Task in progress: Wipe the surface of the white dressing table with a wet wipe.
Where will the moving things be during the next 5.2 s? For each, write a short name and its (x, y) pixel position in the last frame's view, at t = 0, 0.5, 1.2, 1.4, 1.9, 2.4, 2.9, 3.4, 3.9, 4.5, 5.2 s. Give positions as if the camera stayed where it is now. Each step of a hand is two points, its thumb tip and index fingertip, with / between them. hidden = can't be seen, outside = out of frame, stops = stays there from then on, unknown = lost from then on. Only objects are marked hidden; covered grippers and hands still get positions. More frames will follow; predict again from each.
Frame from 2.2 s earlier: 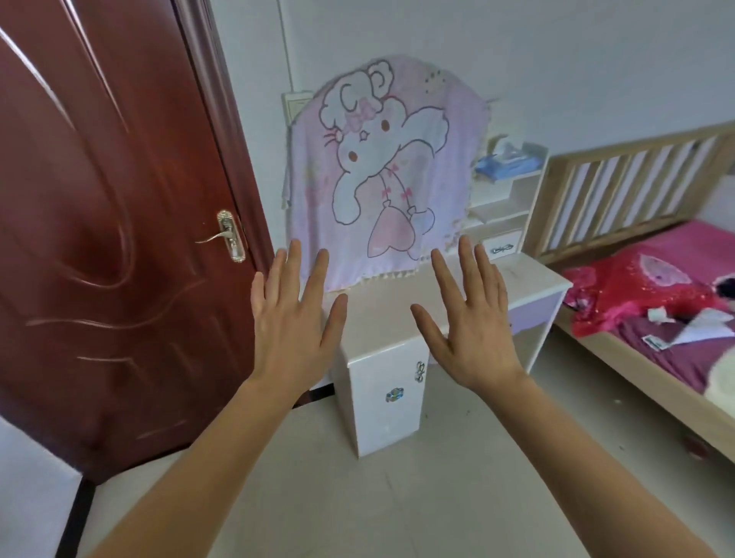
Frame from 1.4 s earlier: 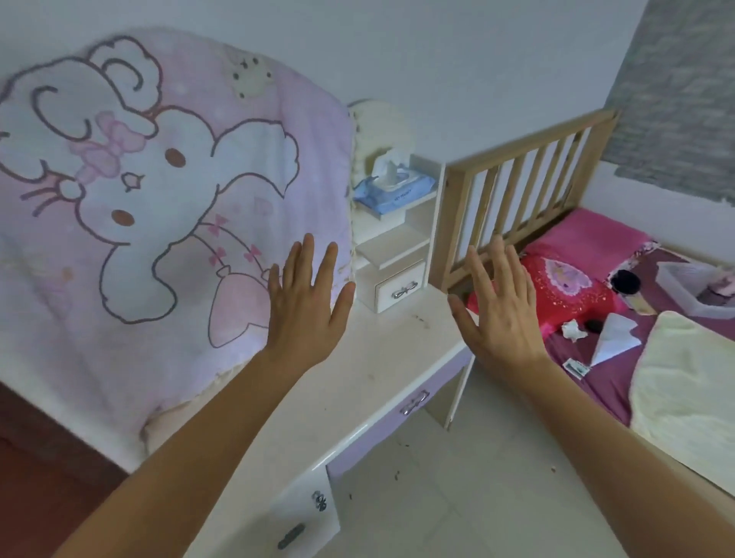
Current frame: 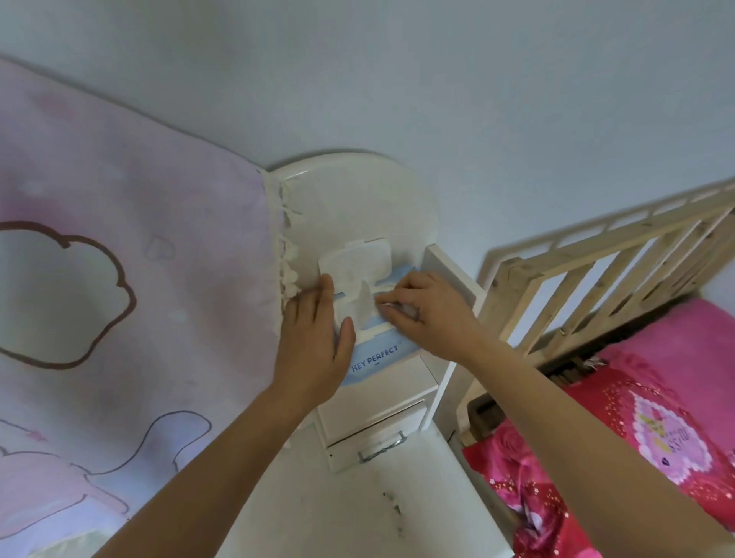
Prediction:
white wet wipe: (365, 304) (366, 309) (350, 307) (350, 309) (364, 304) (378, 310) (371, 310) (418, 273) (446, 384) (404, 509) (404, 544)
left hand: (347, 316)/(324, 277) (334, 319)/(322, 291) (340, 322)/(324, 290) (344, 324)/(325, 289) (346, 325)/(325, 289) (334, 338)/(317, 309) (338, 330)/(329, 298) (347, 342)/(337, 301) (350, 403)/(351, 375) (386, 530)/(389, 520) (416, 519)/(414, 521)
right hand: (383, 306)/(378, 296) (375, 314)/(369, 302) (385, 298)/(369, 299) (378, 292)/(381, 294) (389, 296)/(383, 271) (447, 221)/(436, 219) (415, 316)/(399, 307) (489, 232)/(462, 233) (470, 381)/(467, 352) (445, 491)/(441, 476) (450, 546)/(445, 550)

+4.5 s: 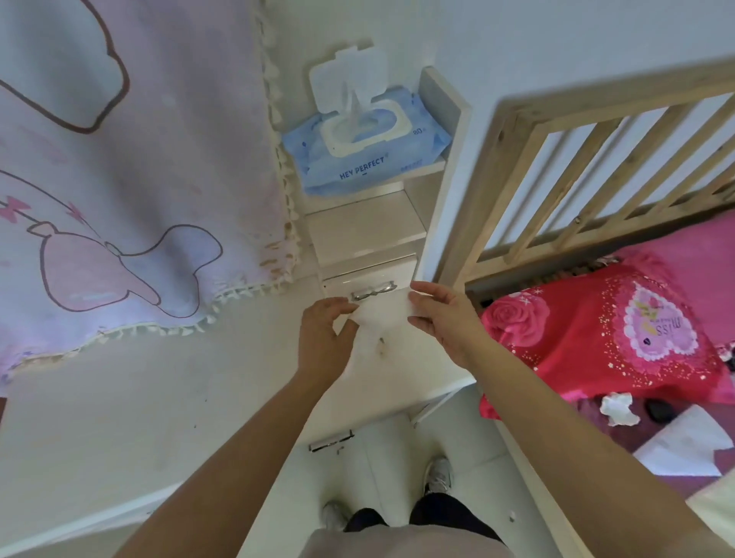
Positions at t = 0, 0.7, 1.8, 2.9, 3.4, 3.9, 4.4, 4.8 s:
white wet wipe: (379, 319) (378, 350) (428, 345) (409, 282) (413, 314) (430, 312) (429, 339) (405, 333)
left hand: (357, 319)/(359, 312) (387, 325)/(385, 327) (330, 368)/(329, 365) (321, 370)/(324, 353) (377, 321)/(364, 300) (410, 313)/(412, 312) (398, 371)/(398, 360) (281, 382)/(278, 366)
right hand: (410, 296)/(410, 288) (415, 352)/(411, 355) (422, 362)/(424, 353) (423, 280)/(425, 280) (419, 303)/(421, 301) (443, 294)/(439, 296) (422, 301)/(423, 287) (390, 334)/(401, 313)

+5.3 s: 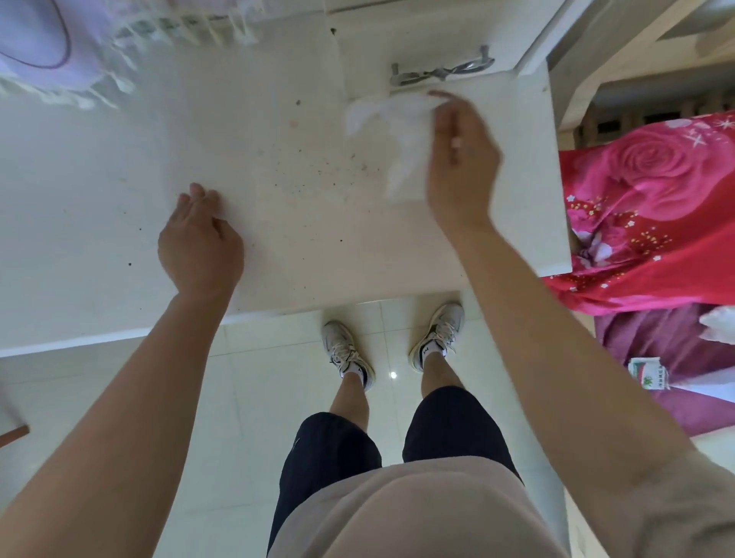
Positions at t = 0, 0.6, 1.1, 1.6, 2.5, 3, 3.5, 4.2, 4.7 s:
white wet wipe: (400, 132) (268, 147) (435, 130) (454, 164) (493, 143) (336, 136) (264, 130) (188, 184) (167, 110)
left hand: (209, 226)/(213, 195) (199, 234)/(214, 197) (190, 229)/(208, 199) (130, 207)/(158, 169) (142, 193)/(160, 173) (147, 193)/(160, 170) (141, 191)/(163, 172) (107, 177)/(143, 163) (52, 163)/(91, 137)
right hand: (450, 113)/(435, 104) (315, 182)/(280, 153) (440, 181)/(451, 150) (489, 221)/(490, 158) (496, 215)/(517, 169) (391, 138)/(372, 101) (290, 131)/(288, 120) (229, 200)/(218, 174) (188, 147)/(197, 146)

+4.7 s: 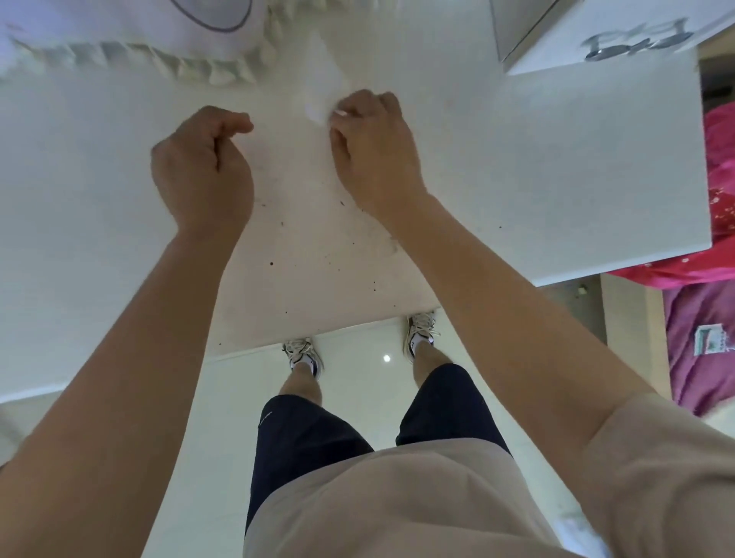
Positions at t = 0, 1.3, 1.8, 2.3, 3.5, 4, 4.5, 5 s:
white wet wipe: (324, 86) (174, 165) (347, 111) (503, 139) (349, 203) (242, 270) (385, 193) (326, 132)
left hand: (210, 150)/(246, 118) (78, 201)/(77, 149) (146, 248)/(153, 208) (146, 252)/(152, 211) (142, 274)/(144, 218) (133, 350)/(135, 295) (79, 334)/(106, 298) (4, 276)/(12, 230)
right hand: (347, 130)/(343, 127) (222, 157)/(201, 143) (380, 165)/(370, 121) (505, 192)/(521, 151) (369, 228)/(367, 190) (262, 312)/(265, 272) (374, 243)/(390, 204) (354, 156)/(362, 113)

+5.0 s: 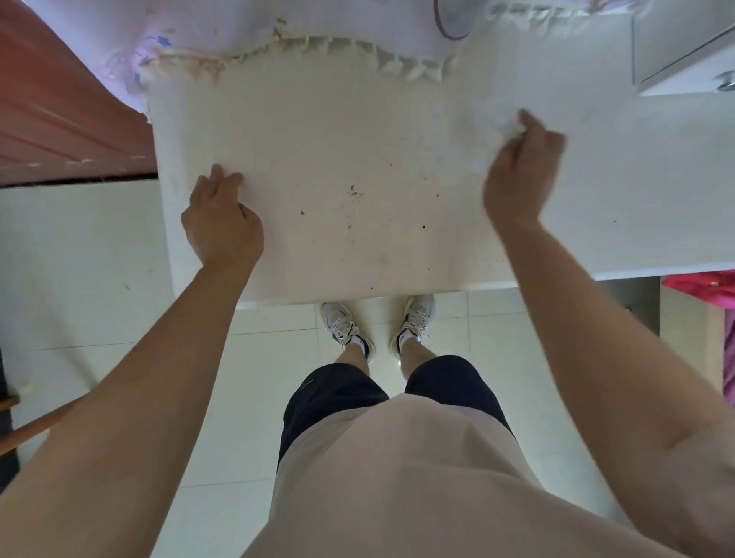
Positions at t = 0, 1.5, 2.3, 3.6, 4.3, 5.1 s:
white wet wipe: (496, 124) (450, 206) (451, 192) (186, 213) (305, 152) (266, 76)
left hand: (227, 208)/(232, 174) (170, 240)/(183, 200) (147, 264)/(159, 234) (135, 296)/(149, 271) (140, 275)/(157, 247) (186, 212)/(185, 196)
right hand: (521, 145)/(529, 112) (466, 238)/(482, 206) (462, 215)/(476, 198) (206, 260)/(206, 226) (310, 182)/(324, 153) (286, 125)/(284, 74)

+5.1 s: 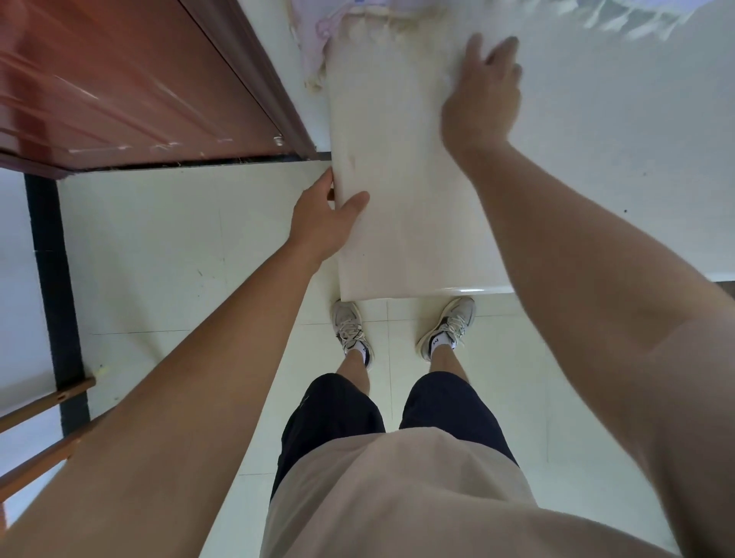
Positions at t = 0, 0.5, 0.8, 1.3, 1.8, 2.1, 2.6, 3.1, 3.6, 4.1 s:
white wet wipe: (469, 37) (584, 79) (621, 166) (476, 201) (468, 195) (459, 134) (551, 73) (377, 117) (448, 244) (298, 443)
left hand: (367, 191)/(355, 174) (366, 193)/(354, 168) (367, 195)/(354, 172) (317, 178)/(345, 194) (303, 167)/(339, 193) (317, 256)/(343, 225) (363, 211)/(358, 207) (365, 215)/(366, 205) (370, 246)/(357, 227) outside/(95, 557)
right hand: (482, 94)/(485, 35) (616, 115)/(606, 82) (608, 236)/(621, 183) (482, 273)/(487, 225) (493, 236)/(491, 204) (469, 193)/(474, 148) (549, 97)/(555, 73) (398, 140)/(409, 130) (504, 302)/(475, 250) (336, 440)/(312, 410)

